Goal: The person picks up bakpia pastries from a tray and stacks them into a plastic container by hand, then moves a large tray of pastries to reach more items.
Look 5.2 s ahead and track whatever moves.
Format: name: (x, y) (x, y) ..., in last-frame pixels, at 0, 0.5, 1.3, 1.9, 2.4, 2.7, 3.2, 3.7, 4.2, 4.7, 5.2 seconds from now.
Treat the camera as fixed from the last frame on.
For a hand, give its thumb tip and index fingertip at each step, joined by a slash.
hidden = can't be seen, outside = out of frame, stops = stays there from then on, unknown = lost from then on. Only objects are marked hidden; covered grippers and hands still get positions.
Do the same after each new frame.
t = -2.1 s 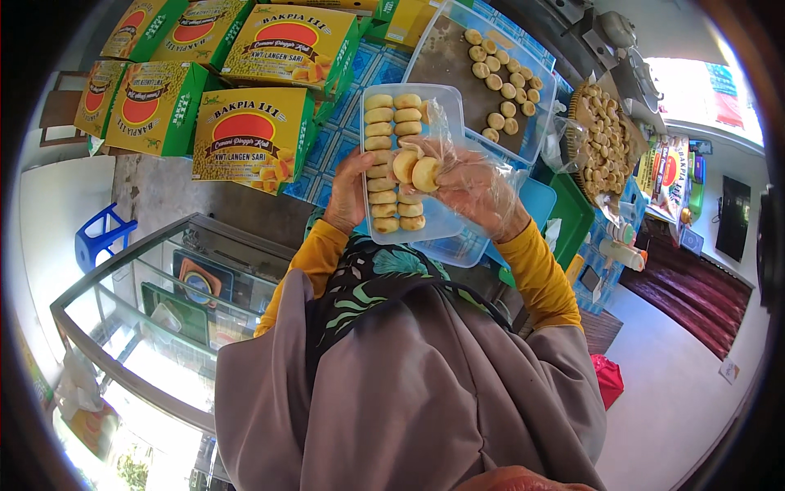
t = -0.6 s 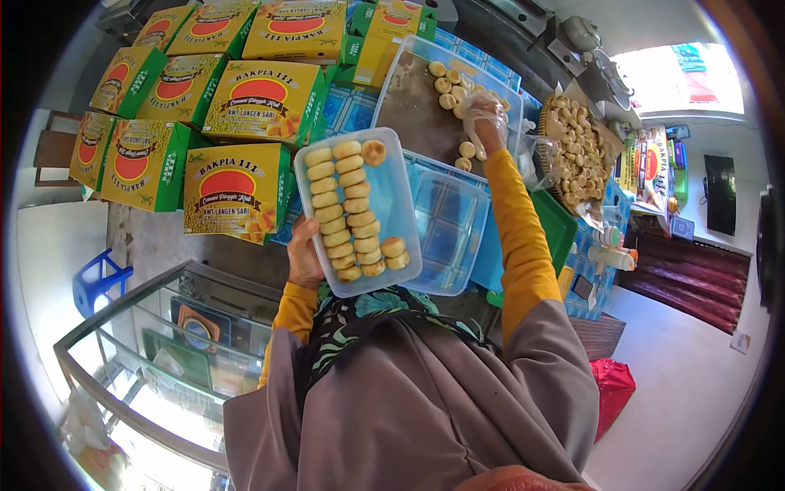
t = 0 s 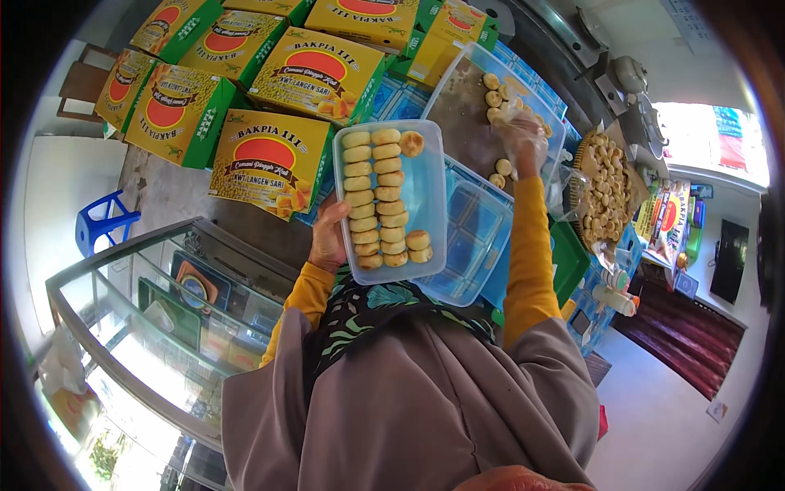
clear plastic container with rows of pastries: (390, 201) (409, 201) (407, 192) (416, 200) (416, 202) (414, 203) (417, 195) (411, 187) (423, 197) (420, 196) (419, 203)
pair of round bakpia pastries: (420, 247) (433, 248) (424, 240) (430, 249) (432, 252) (431, 255) hidden hidden hidden (441, 246) (438, 248)
pair of round bakpia pastries: (509, 117) (445, 138) (433, 205) (434, 221) (435, 226) (432, 228) hidden hidden hidden (444, 219) (441, 221)
left hand: (341, 205)/(361, 183) (361, 198)/(388, 174) (359, 190)/(385, 167) (370, 198)/(391, 174) (371, 196)/(393, 176) (365, 199)/(389, 174) (363, 195)/(391, 166) (359, 192)/(388, 164) (372, 201)/(397, 167) (366, 197)/(393, 168) (370, 207)/(395, 177)
right hand: (505, 125)/(506, 118) (443, 175)/(436, 165) (435, 214)/(418, 190) (438, 214)/(428, 196) (440, 231)/(428, 213) (445, 232)/(431, 213) (435, 228)/(434, 182) (420, 201)/(451, 148) (416, 186)/(455, 141) (460, 222)/(501, 187) (413, 191)/(446, 150)

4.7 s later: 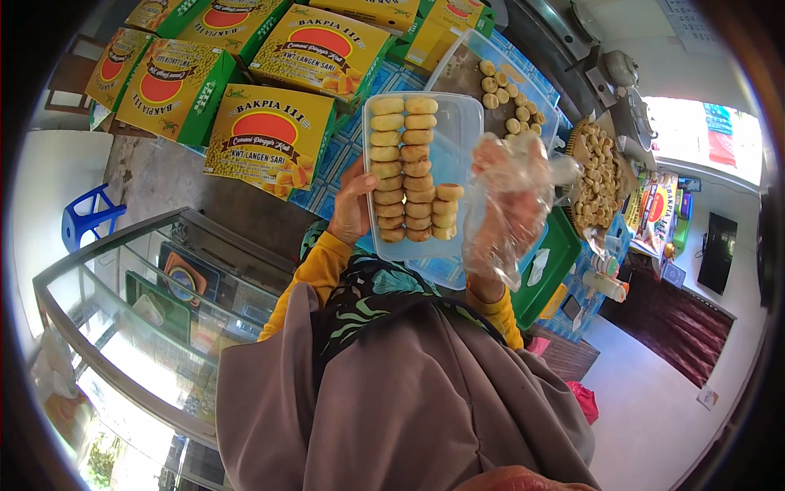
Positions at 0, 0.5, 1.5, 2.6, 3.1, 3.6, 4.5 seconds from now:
clear plastic container with rows of pastries: (423, 176) (423, 183) (412, 181) (399, 170) (393, 177) stops
pair of round bakpia pastries: (444, 226) (441, 227) (434, 231) (432, 223) (426, 226) (430, 225) (424, 222)
pair of round bakpia pastries: (448, 199) (444, 201) (437, 204) (431, 195) (426, 200) stops
pair of round bakpia pastries: hidden hidden hidden (501, 160) (501, 160) (488, 156) (475, 149)
left hand: (371, 175)/(395, 148) (374, 185)/(396, 157) (365, 179)/(387, 155) (347, 170)/(372, 150) (344, 177)/(362, 156) stops
right hand: (465, 201)/(507, 167) (418, 169)/(452, 130) (503, 185)/(528, 159) (517, 165)/(519, 146) (504, 151)/(509, 156) (495, 154)/(498, 154) (478, 146)/(477, 144)

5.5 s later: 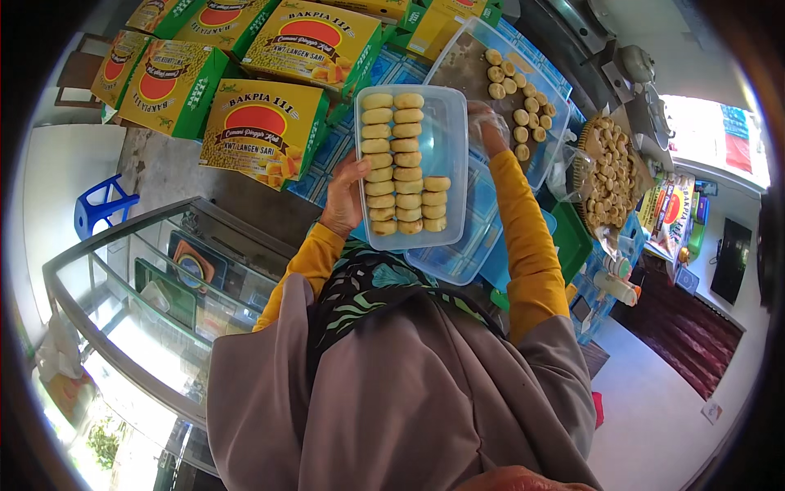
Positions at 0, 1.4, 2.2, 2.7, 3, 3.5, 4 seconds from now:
pair of round bakpia pastries: hidden (429, 183) (422, 165) (423, 167) (420, 167) (430, 175) hidden
pair of round bakpia pastries: hidden hidden (515, 130) (515, 131) (505, 123) (451, 141) (421, 154)
right hand: (456, 115)/(452, 112) (420, 195)/(407, 173) (515, 143)/(520, 140) (515, 124)/(516, 124) (496, 118)/(503, 121) (457, 144)/(462, 116) (504, 132)/(503, 110)

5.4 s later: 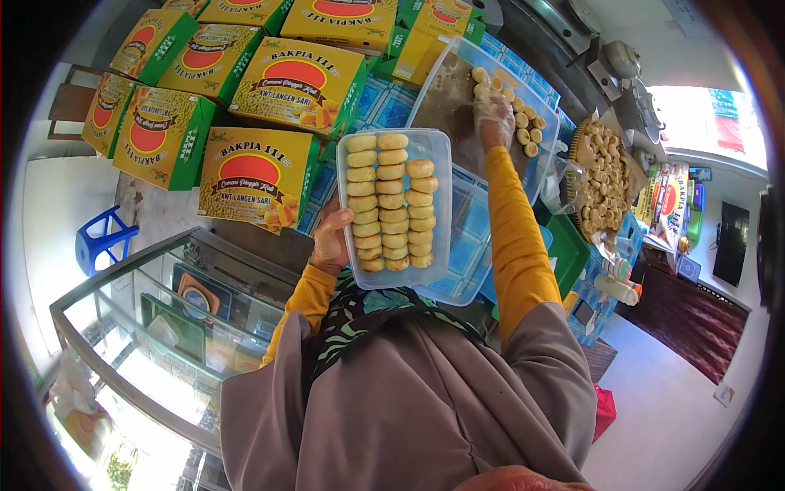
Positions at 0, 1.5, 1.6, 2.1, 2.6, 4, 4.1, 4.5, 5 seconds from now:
clear plastic container with rows of pastries: (395, 207) (416, 216) (418, 214) (418, 204) (434, 197) (437, 202) (441, 200) (464, 193) (460, 198)
left hand: (345, 211)/(366, 182) (363, 218)/(391, 191) (364, 217)/(392, 188) (361, 211)/(390, 177) (351, 183)/(401, 169) (388, 213)/(409, 174) (391, 219)/(407, 165) (407, 235)/(426, 146) (404, 235)/(423, 154)
right hand: (483, 95)/(489, 98) (456, 184)/(441, 164) (456, 182)/(443, 161) (465, 159)/(462, 133) (492, 149)/(463, 131) (470, 180)/(461, 147) (476, 181)/(475, 149) (576, 200)/(600, 162) (531, 173)/(529, 140)

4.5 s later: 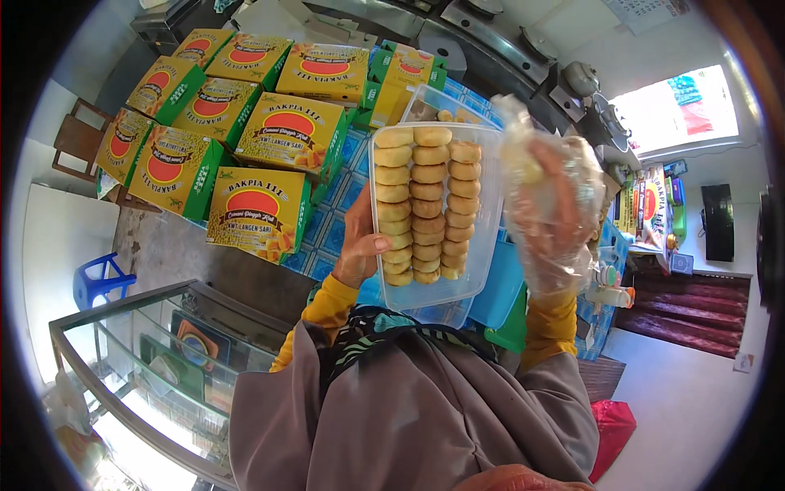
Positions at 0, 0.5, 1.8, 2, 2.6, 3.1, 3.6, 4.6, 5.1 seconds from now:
clear plastic container with rows of pastries: (435, 215) (434, 221) (413, 213) (376, 186) (114, 469) (151, 468) (160, 463) stops
empty clear plastic container: (448, 313) (448, 313) (448, 313) (448, 313) (448, 313) (448, 313) (448, 313) (429, 267) (483, 266)
left hand: (385, 240)/(397, 175) (383, 242)/(395, 182) (351, 226)/(372, 204) (287, 223)/(321, 193) unknown
right hand: (515, 185)/(528, 150) (483, 180)/(474, 152) (474, 194)/(450, 169) (497, 160)/(450, 138) (519, 143)/(495, 129) (504, 124)/(481, 113) (576, 174)/(547, 147) (454, 295)/(463, 291) (510, 294)/(515, 287)

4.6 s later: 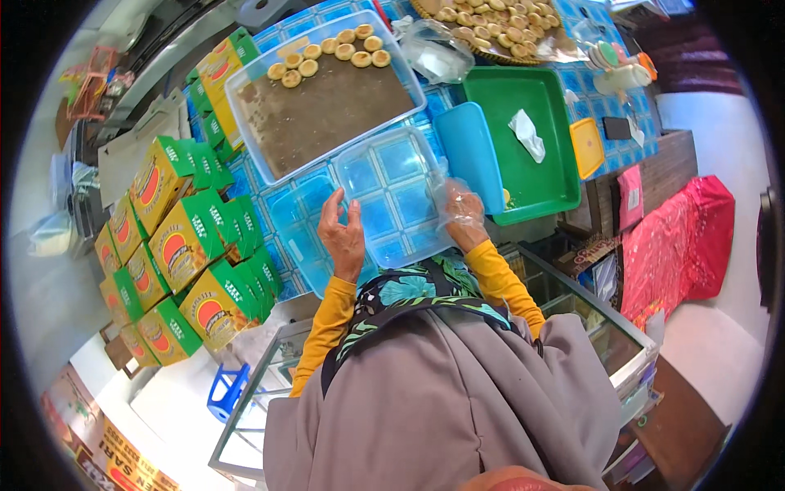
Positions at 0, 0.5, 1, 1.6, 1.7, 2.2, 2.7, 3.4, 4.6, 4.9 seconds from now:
empty clear plastic container: (395, 199) (414, 180) (394, 198) stops
blue plastic container: (303, 227) (303, 227) (303, 227) (303, 227) (303, 227) (322, 241) (314, 239) (326, 234) (251, 215) (252, 217)
pair of round bakpia pastries: (372, 58) (372, 58) (372, 58) (372, 58) (365, 59) (352, 57) (336, 106) (340, 280) (293, 249) (294, 252)
left hand: (355, 202)/(342, 190) (339, 210)/(317, 197) (322, 254)/(304, 248) (310, 278)/(297, 278) (306, 271)/(297, 271) (308, 250)/(306, 247) (300, 247)/(300, 236) (312, 251)/(325, 242) (261, 236)/(273, 216) (259, 244)/(271, 224)
right hand: (442, 202)/(448, 190) (486, 170)/(484, 159) (463, 165)/(457, 149) (368, 70)/(373, 62) (370, 71)/(375, 64) (356, 70)/(357, 62) (331, 111)/(326, 98) (346, 282)/(334, 274) (339, 55)/(346, 49) (309, 71)/(320, 67)

